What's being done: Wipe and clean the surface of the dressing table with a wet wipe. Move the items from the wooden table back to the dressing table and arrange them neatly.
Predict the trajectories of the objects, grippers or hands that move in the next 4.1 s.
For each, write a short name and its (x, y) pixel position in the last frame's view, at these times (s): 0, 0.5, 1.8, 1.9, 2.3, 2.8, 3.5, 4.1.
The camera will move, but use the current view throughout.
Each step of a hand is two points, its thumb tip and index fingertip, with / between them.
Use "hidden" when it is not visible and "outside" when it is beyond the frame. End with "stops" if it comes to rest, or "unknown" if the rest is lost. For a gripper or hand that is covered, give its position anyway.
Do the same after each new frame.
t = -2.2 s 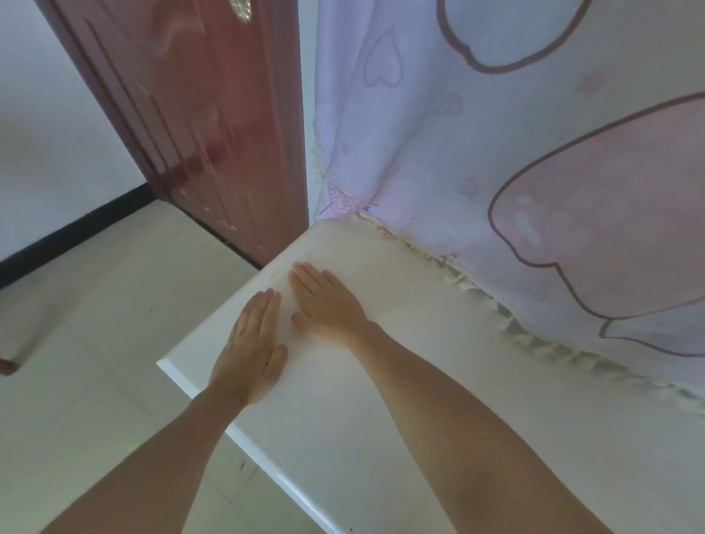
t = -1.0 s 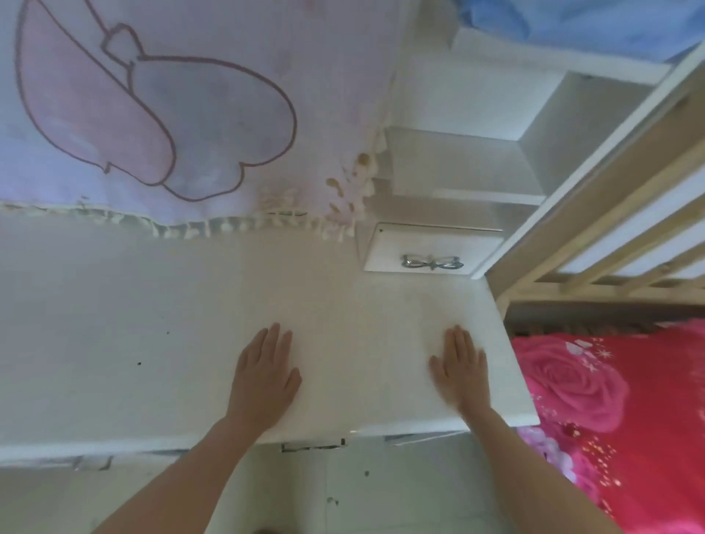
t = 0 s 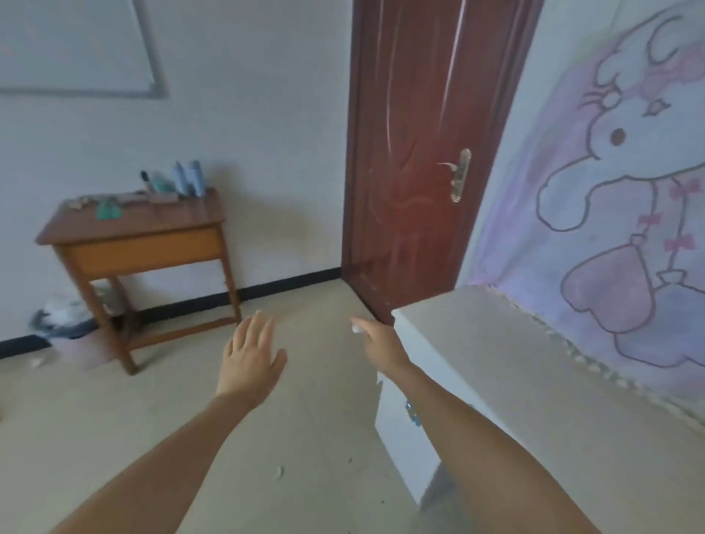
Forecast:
white wet wipe: (357, 327) (206, 330) (17, 341) (11, 337) (25, 306) (39, 286) (53, 284) (53, 284)
left hand: (283, 343)/(269, 311) (63, 369)/(17, 343) outside outside outside outside outside outside
right hand: (371, 337)/(353, 318) (181, 303)/(169, 315) outside outside outside outside (6, 231)/(15, 230) (29, 206)/(33, 207)

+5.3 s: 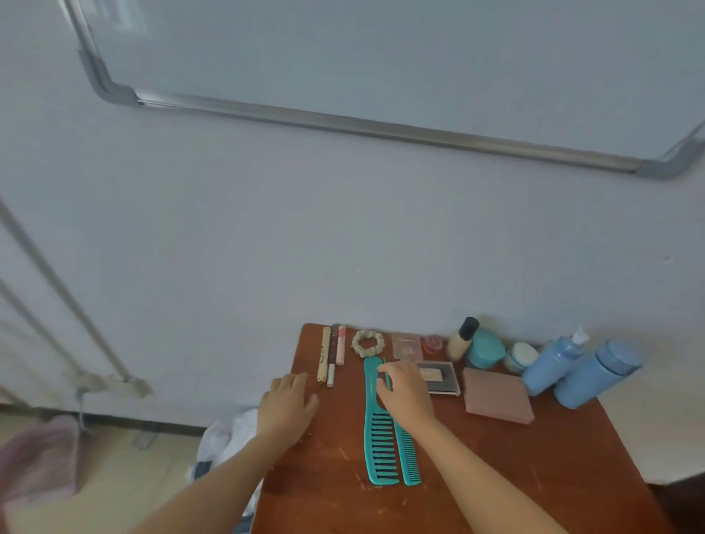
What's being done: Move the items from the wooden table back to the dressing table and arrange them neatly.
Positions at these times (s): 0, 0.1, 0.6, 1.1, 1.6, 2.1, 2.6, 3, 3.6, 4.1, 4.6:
gold and brown makeup pencils: (328, 355) (328, 355) (328, 355) (326, 345) (328, 342) (326, 336) (368, 335) (429, 394) hidden hidden hidden
pink cosmetic tube: (340, 345) (340, 345) (340, 345) (347, 337) (349, 339) (356, 337) (420, 355) (472, 474) hidden hidden hidden
pale scrunchie: (368, 342) (368, 342) (368, 342) (360, 335) (362, 336) (365, 334) (431, 354) (494, 483) hidden hidden hidden
left hand: (313, 388)/(305, 368) (319, 386)/(304, 367) (341, 370)/(318, 347) (318, 364)/(309, 351) (319, 354)/(313, 351) (314, 349)/(310, 336) (367, 344)/(366, 328) (410, 402)/(428, 379) unknown
right hand: (379, 373)/(377, 364) (369, 372)/(368, 363) (353, 348)/(361, 344) (344, 345)/(355, 336) (358, 345)/(359, 332) (363, 340)/(364, 329) (421, 359)/(431, 344) (480, 487)/(498, 476) unknown

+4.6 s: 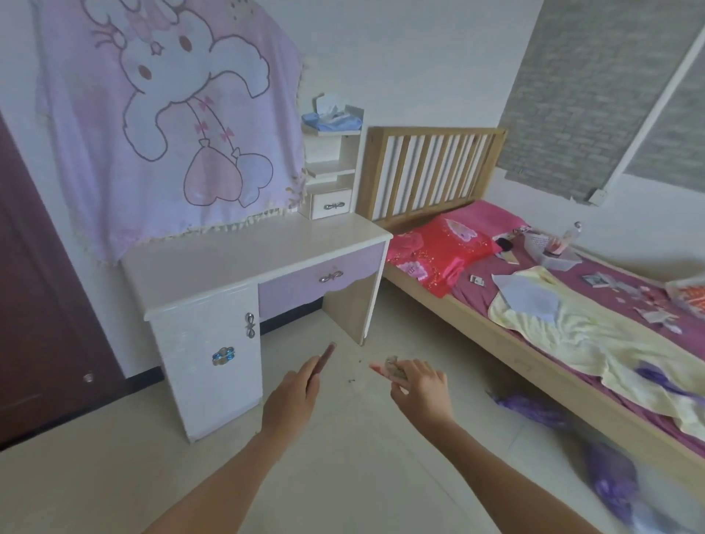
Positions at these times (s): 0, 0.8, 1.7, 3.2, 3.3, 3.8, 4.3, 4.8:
gold and brown makeup pencils: (322, 361) (271, 255) (181, 238) (153, 245) stops
pink cosmetic tube: (383, 372) (309, 255) (217, 234) (166, 235) (165, 236) (161, 243) stops
pale scrunchie: (394, 368) (310, 255) (220, 237) (172, 241) (170, 242) (174, 239) (171, 241) (177, 239)
left hand: (314, 370)/(315, 351) (269, 261)/(262, 251) (183, 241)/(171, 242) (147, 251)/(148, 252) (147, 250)/(148, 252) (147, 252)/(141, 252) (147, 250)/(137, 247) (147, 234)/(133, 231)
right hand: (399, 381)/(398, 368) (319, 271)/(314, 259) (224, 235)/(218, 233) (171, 238)/(171, 239) (168, 239)/(169, 240) (180, 241)/(176, 237) (176, 244)/(177, 241) (184, 213)/(186, 219)

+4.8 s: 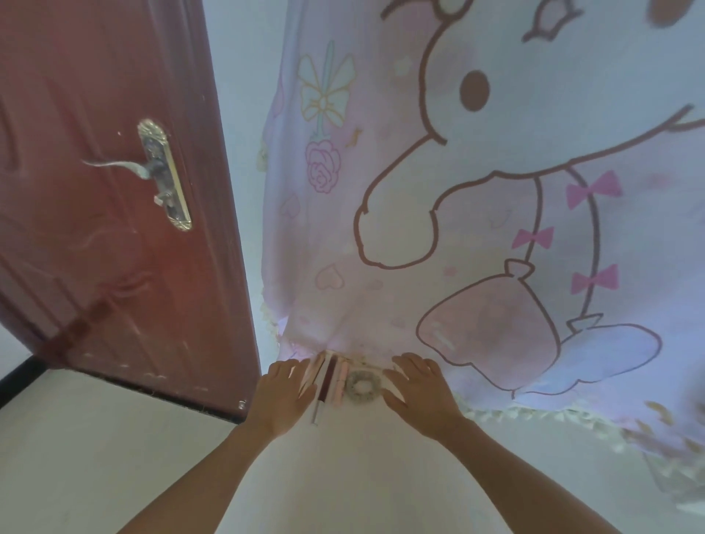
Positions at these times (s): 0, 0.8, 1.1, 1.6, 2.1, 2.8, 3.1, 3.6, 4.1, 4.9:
left hand: (315, 379)/(309, 353) (323, 496)/(288, 452) outside unknown
right hand: (385, 387)/(390, 385) (476, 491)/(452, 470) outside unknown

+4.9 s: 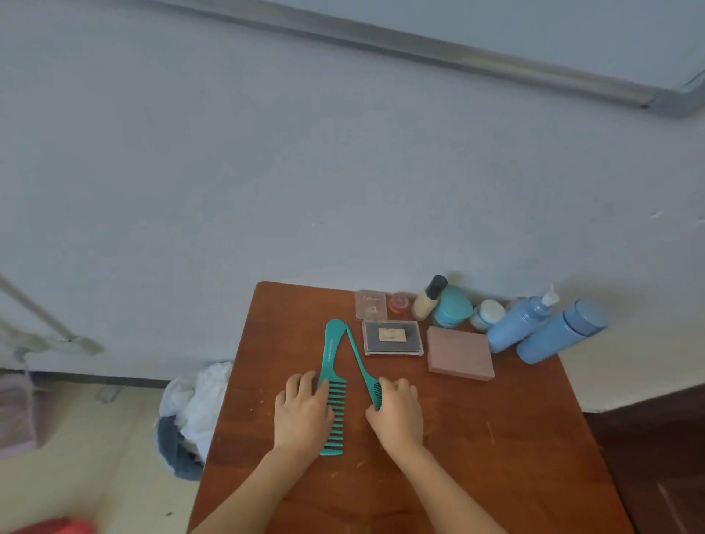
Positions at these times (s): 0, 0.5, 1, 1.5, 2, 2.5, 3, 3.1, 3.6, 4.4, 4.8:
teal wide-tooth comb: (332, 385) (322, 370) (323, 372) (386, 380) outside hidden hidden hidden hidden hidden hidden
teal tail comb: (368, 378) (370, 386) (379, 390) (467, 422) outside hidden hidden hidden hidden hidden hidden
left hand: (330, 395)/(325, 368) (332, 399)/(315, 371) (334, 402)/(303, 370) (377, 417)/(375, 370) outside unknown
right hand: (367, 394)/(380, 366) (379, 410)/(385, 380) (390, 411)/(395, 375) (467, 458)/(492, 419) outside unknown

